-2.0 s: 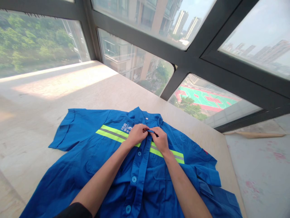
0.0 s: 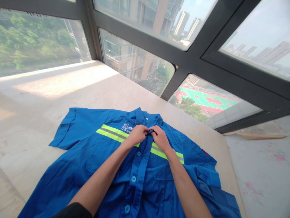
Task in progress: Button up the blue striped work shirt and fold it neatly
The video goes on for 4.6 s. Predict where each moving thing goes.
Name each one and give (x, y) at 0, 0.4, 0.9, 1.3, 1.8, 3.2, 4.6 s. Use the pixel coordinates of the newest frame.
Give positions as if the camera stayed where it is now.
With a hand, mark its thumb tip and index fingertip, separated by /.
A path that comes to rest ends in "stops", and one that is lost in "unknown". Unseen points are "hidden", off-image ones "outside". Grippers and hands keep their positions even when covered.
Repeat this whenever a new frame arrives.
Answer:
blue striped short-sleeve work shirt: (135, 173) (135, 172) (135, 173) (135, 173) (135, 173) (135, 174) (130, 198)
left hand: (146, 133)/(150, 132) (145, 132)/(150, 132) (144, 130)/(149, 131) (145, 129)/(148, 131) (147, 128)/(148, 131) (144, 127)/(145, 127) (156, 171)/(145, 142)
right hand: (152, 132)/(147, 131) (153, 132)/(148, 126) (151, 133)/(145, 132) (150, 134)/(145, 132) (150, 135)/(145, 133) (155, 129)/(152, 126) (152, 127)/(155, 121)

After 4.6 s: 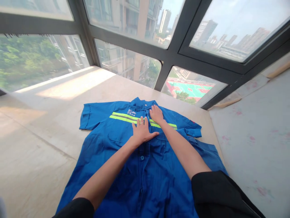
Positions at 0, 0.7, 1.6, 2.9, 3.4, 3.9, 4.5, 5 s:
blue striped short-sleeve work shirt: (142, 157) (140, 160) (140, 154) (121, 142) (118, 141) (118, 139) (124, 129) (123, 127)
left hand: (157, 133)/(147, 119) (150, 145)/(143, 136) (156, 139)/(150, 128) (137, 136)/(136, 125) (128, 139)/(128, 127) (141, 126)/(138, 122) (167, 120)/(163, 118) (167, 118)/(164, 112)
right hand: (151, 110)/(152, 106) (152, 107)/(154, 103) (151, 106)/(151, 101) (179, 117)/(183, 113) (178, 119)/(181, 117) (177, 114)/(177, 115) (181, 116)/(180, 117) (179, 113)/(178, 114)

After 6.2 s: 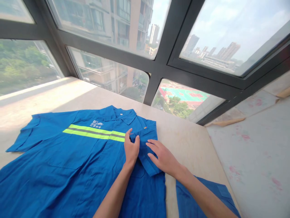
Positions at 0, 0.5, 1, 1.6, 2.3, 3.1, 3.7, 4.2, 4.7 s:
blue striped short-sleeve work shirt: (93, 168) (92, 168) (91, 171) (91, 174) (93, 199) (97, 193) (92, 182) (80, 187) (59, 198)
left hand: (137, 135)/(131, 128) (136, 135)/(134, 125) (157, 138)/(152, 128) (151, 135)/(149, 126) (113, 158)/(107, 144) (6, 157)/outside (18, 143)/(17, 143) (22, 141)/(17, 134) (37, 158)/(49, 141)
right hand: (149, 155)/(145, 144) (141, 171)/(141, 153) (141, 173)/(140, 155) (142, 179)/(145, 154) (139, 158)/(146, 144) (44, 172)/(49, 153) (40, 174)/(46, 154) (24, 154)/(39, 140) (28, 130)/(61, 117)

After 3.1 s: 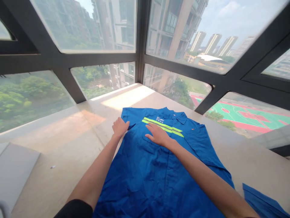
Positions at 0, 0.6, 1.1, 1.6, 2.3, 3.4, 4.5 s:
blue striped short-sleeve work shirt: (167, 163) (167, 154) (165, 152) (163, 151) (166, 156) stops
left hand: (128, 122)/(122, 119) (129, 116)/(127, 117) (135, 116)/(129, 112) (148, 126)/(153, 119) (140, 121)/(139, 119) (141, 127)/(135, 129) (131, 130)/(139, 130)
right hand: (146, 135)/(146, 126) (138, 136)/(139, 127) (137, 123)/(138, 118) (141, 110)/(148, 107) (139, 116)/(146, 111) (151, 120)/(151, 119) (149, 130)/(151, 137)

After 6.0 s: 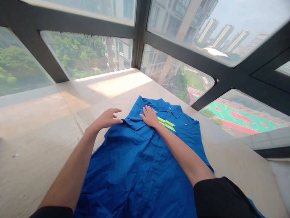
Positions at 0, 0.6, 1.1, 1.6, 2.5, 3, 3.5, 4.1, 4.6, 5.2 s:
blue striped short-sleeve work shirt: (152, 159) (156, 150) (158, 147) (158, 146) (156, 150) (162, 166) stops
left hand: (123, 120)/(122, 115) (142, 98)/(141, 101) (145, 97)/(142, 98) (145, 96)/(138, 97) (148, 108)/(145, 101) (149, 109)/(146, 102) (168, 127)/(167, 125) (162, 160)/(155, 144) (167, 152)/(159, 138) outside/(167, 212)
right hand: (140, 115)/(143, 107) (141, 116)/(143, 108) (142, 115)/(143, 108) (145, 112)/(148, 107) (145, 114)/(148, 107) (149, 119)/(153, 111) (158, 124)/(158, 120) (175, 151)/(184, 141) (177, 139)/(184, 131) outside/(166, 203)

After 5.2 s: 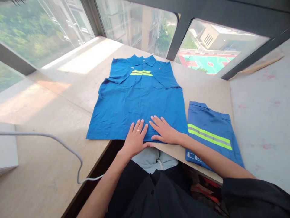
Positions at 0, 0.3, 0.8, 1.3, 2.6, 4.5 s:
blue striped short-sleeve work shirt: (140, 99) (140, 99) (137, 102) (137, 104) (142, 109) (143, 106)
left hand: (151, 143)/(149, 125) (136, 137)/(144, 132) (138, 137)/(137, 137) (131, 141)/(136, 137) (110, 135)/(107, 134) unknown
right hand: (152, 138)/(148, 123) (152, 146)/(151, 129) (164, 138)/(155, 130) (175, 136)/(169, 132) (231, 144)/(220, 146) (166, 75)/(164, 78)

